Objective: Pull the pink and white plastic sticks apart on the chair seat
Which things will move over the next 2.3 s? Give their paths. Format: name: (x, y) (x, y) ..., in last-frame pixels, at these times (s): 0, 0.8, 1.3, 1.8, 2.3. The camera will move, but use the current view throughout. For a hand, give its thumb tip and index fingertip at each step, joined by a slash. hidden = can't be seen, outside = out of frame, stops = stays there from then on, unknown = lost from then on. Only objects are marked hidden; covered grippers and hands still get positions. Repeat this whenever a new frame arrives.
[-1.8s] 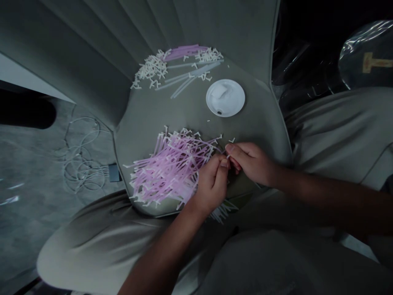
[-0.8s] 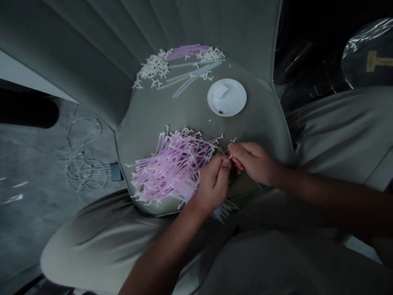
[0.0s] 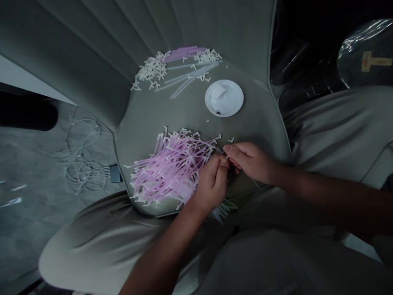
thin plastic stick with white tip: (227, 157) (229, 159) (231, 160) (230, 163) (238, 174)
left hand: (225, 161)/(227, 173) (230, 163)/(232, 170) (227, 170)/(232, 165) (228, 172)/(231, 167) (235, 178)/(237, 181)
right hand: (223, 147)/(234, 165) (226, 151)/(238, 166) (230, 156)/(242, 171) (229, 158)/(243, 173) (240, 168)/(250, 181)

